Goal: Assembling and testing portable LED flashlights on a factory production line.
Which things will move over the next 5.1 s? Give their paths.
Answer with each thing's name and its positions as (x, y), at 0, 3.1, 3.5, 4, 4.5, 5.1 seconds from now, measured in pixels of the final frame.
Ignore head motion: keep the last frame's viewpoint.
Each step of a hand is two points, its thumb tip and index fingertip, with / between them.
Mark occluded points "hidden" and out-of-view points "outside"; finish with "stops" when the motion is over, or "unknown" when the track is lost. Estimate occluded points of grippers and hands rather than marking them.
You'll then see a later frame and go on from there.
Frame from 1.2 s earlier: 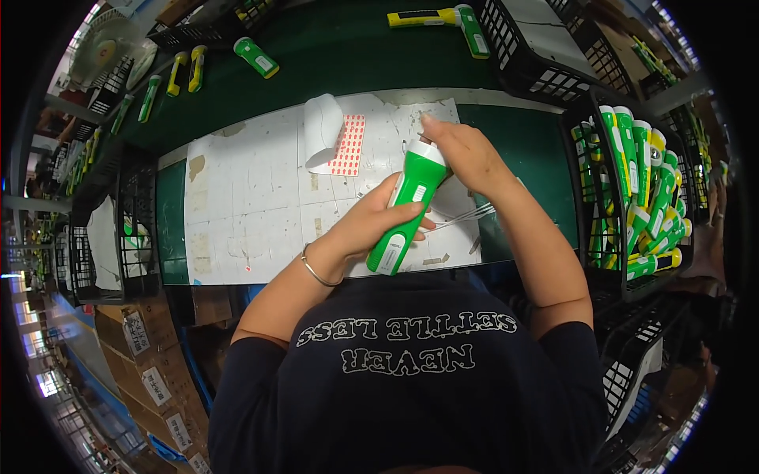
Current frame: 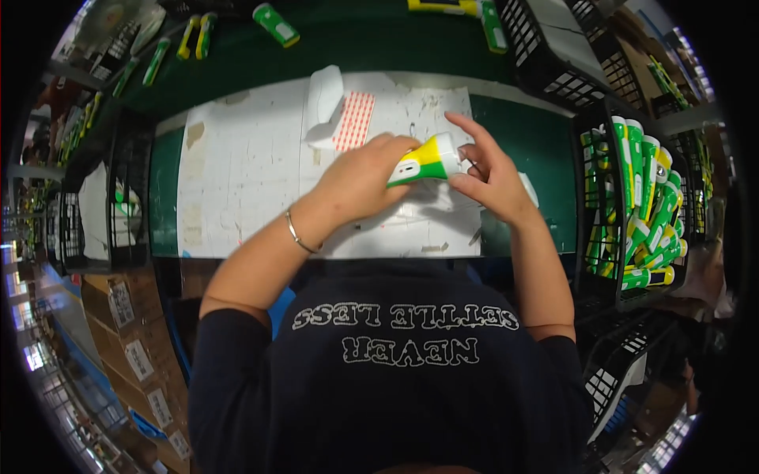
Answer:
green and yellow flashlight: (409, 165) (660, 201) stops
green and yellow flashlight: (276, 25) (280, 34) (305, 18) (415, 147) (407, 165) (395, 176)
left hand: (410, 182)/(417, 147) (312, 42)/(303, 31) (296, 17)/(314, 20) (390, 115)/(417, 126) (399, 132)/(421, 148) (386, 127)/(412, 137)
right hand: (450, 177)/(448, 134) (600, 198)/(611, 193) (568, 186)/(577, 179) (473, 210)/(481, 195) (449, 221)/(455, 209) (411, 257)/(419, 251)

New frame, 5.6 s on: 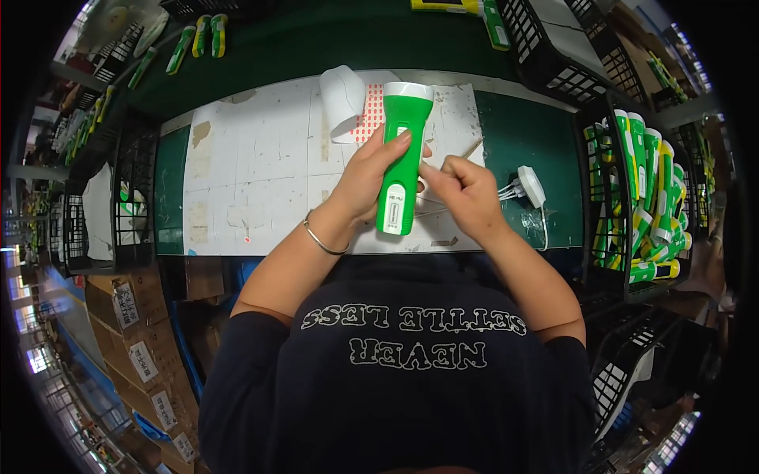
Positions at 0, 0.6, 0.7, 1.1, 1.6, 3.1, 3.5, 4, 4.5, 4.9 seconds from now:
green and yellow flashlight: (402, 159) (398, 167) (401, 163) (377, 172) (379, 160) (353, 136) (404, 135) (557, 149) (682, 213) hidden
white multi-head charging cable: (505, 193) (505, 193) (505, 193) (505, 193) (459, 199) (488, 198) stops
left hand: (401, 132)/(413, 129) (351, 188)/(359, 159) (335, 187)/(341, 159) (393, 199)/(390, 158) (400, 169)/(381, 138) (347, 109)/(387, 112) (411, 150)/(405, 109) (406, 175)/(417, 145) (413, 171)/(427, 150) (417, 167)/(429, 147)
right hand: (424, 174)/(455, 196) (462, 188)/(456, 133) (466, 186)/(458, 131) (434, 157)/(439, 129) (423, 153)/(425, 156) (433, 176)/(444, 166) (422, 195)/(423, 146) (534, 180)/(557, 156) (672, 217)/(675, 239) (550, 40)/(563, 37)

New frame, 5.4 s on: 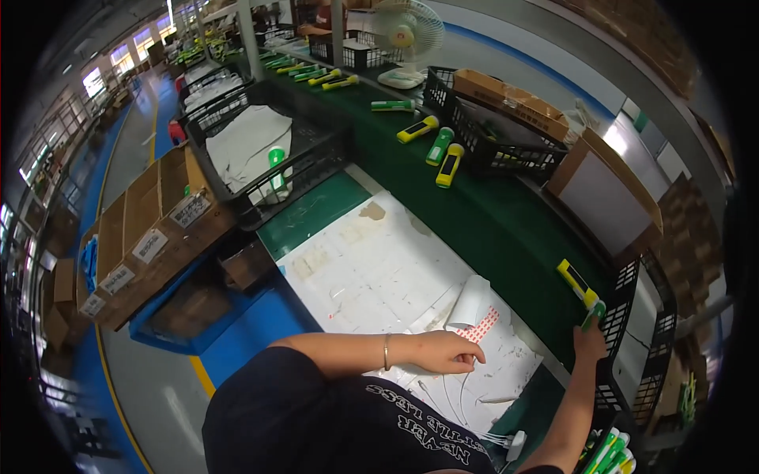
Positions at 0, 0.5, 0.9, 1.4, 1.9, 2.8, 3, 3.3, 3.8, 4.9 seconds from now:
green and yellow flashlight: (592, 318) (507, 362) (474, 370) (469, 365) (468, 369) (465, 367) (470, 367) (478, 371) (468, 376) (447, 354)
white multi-head charging cable: (480, 435) (480, 435) (480, 435) (480, 435) (480, 435) (480, 435) (480, 435) (480, 435) (480, 435) (462, 415)
left hand: (469, 369)/(478, 362) (513, 326)/(523, 351) (493, 347)/(500, 360) (487, 341)/(490, 356) (487, 348)/(487, 359) (480, 315)/(493, 345) (481, 316)/(496, 347) (491, 346)/(497, 355) (483, 379)/(492, 358) (445, 372)/(457, 337)
right hand: (581, 334)/(597, 318) (482, 397)/(501, 382) (478, 413)/(491, 400) (491, 413)/(501, 409) (485, 409)/(486, 409) (424, 417)/(440, 419) (426, 414)/(444, 418) (453, 389)/(467, 409) (509, 386)/(512, 389) (472, 360)/(483, 360)

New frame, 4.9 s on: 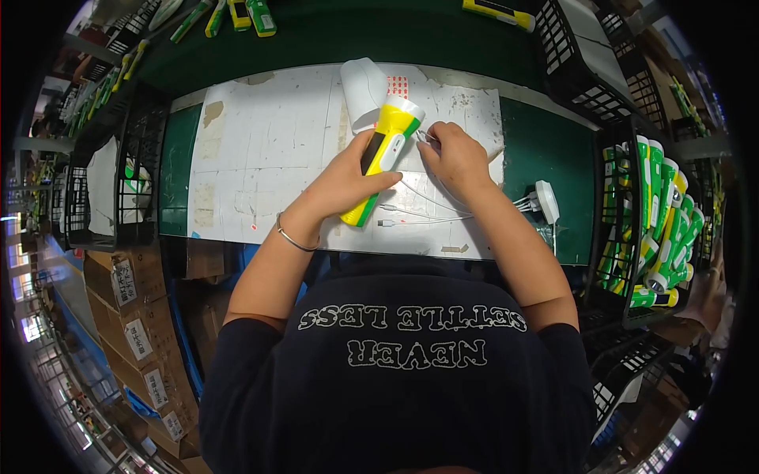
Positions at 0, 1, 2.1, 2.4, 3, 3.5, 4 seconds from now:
green and yellow flashlight: (381, 162) (418, 148) (372, 121) (423, 129) (520, 149) (682, 262) hidden
green and yellow flashlight: (261, 17) (261, 17) (261, 17) (261, 17) (261, 17) (261, 17) (285, 5)
white multi-head charging cable: (465, 211) (478, 213) (492, 214) stops
left hand: (397, 182)/(383, 137) (422, 170)/(411, 119) (358, 87)/(420, 105) (432, 154)/(435, 110) (423, 164)/(432, 118) (351, 88)/(352, 71) (311, 28)/(293, 11)
right hand: (424, 147)/(437, 138) (446, 153)/(451, 161) (448, 170)/(449, 157) (448, 193)/(451, 144) (513, 207)/(535, 181) (673, 261)/(666, 281) (678, 291)/(674, 306)

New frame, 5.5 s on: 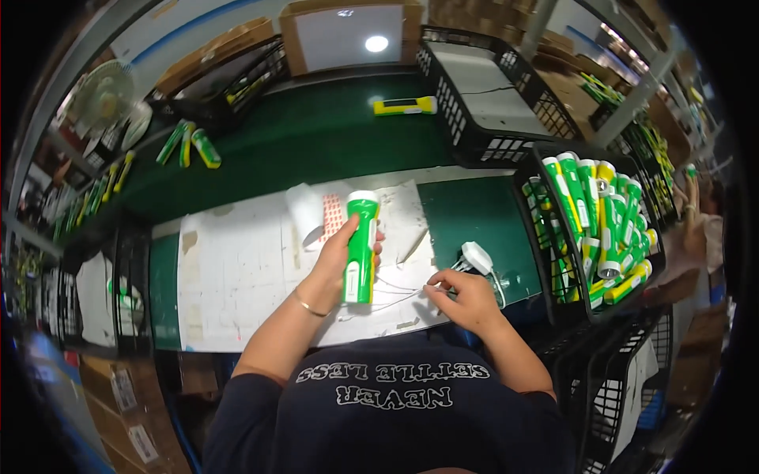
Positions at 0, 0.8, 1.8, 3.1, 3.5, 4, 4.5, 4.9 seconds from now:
green and yellow flashlight: (361, 246) (379, 283) (383, 286) (379, 289) (387, 285) (355, 256) (357, 264) (351, 261)
left hand: (350, 218)/(372, 231) (359, 226)/(382, 224) (387, 262)/(393, 247) (395, 241)/(391, 230) (386, 254)/(396, 253) (357, 233)/(360, 226) (348, 237)/(354, 217) (334, 231)/(357, 222)
right hand: (427, 294)/(432, 288) (379, 324)/(370, 323) (370, 327)/(366, 332) (366, 331)/(369, 343) (370, 324)/(371, 335) (406, 272)/(394, 285) (381, 309)/(392, 305) (365, 297)/(398, 292)

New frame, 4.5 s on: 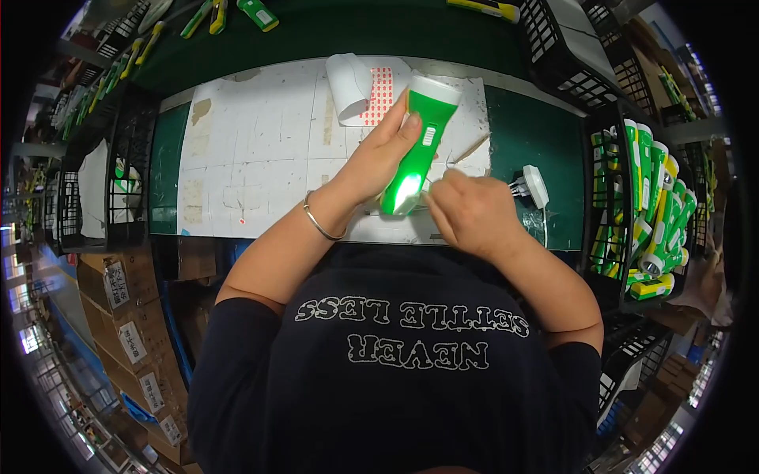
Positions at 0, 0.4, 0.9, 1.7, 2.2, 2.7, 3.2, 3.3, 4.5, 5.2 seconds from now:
green and yellow flashlight: (417, 147) (414, 140) (417, 139) (392, 155) (380, 150) (383, 145) (390, 145) (397, 146) (419, 134) (442, 157)
white multi-head charging cable: (516, 188) (516, 188) (516, 188) (516, 188) (516, 188) (445, 193) (459, 189) (461, 190) (479, 194) hidden
left hand: (411, 112)/(419, 94) (397, 100)/(424, 99) (434, 161)/(426, 91) (367, 182)/(368, 147) (382, 189)/(377, 143) (396, 168)/(386, 125) (410, 167)/(397, 129) (415, 168)/(403, 130) (374, 186)/(392, 139) (411, 187)/(430, 152)
right hand: (427, 210)/(442, 209) (413, 191)/(456, 195) (456, 149)/(467, 122) (442, 179)/(435, 118) (417, 159)/(418, 118) (404, 144)/(414, 138) (428, 144)/(430, 143) (431, 144)/(435, 144) (485, 121)/(479, 101) (448, 186)/(481, 124)

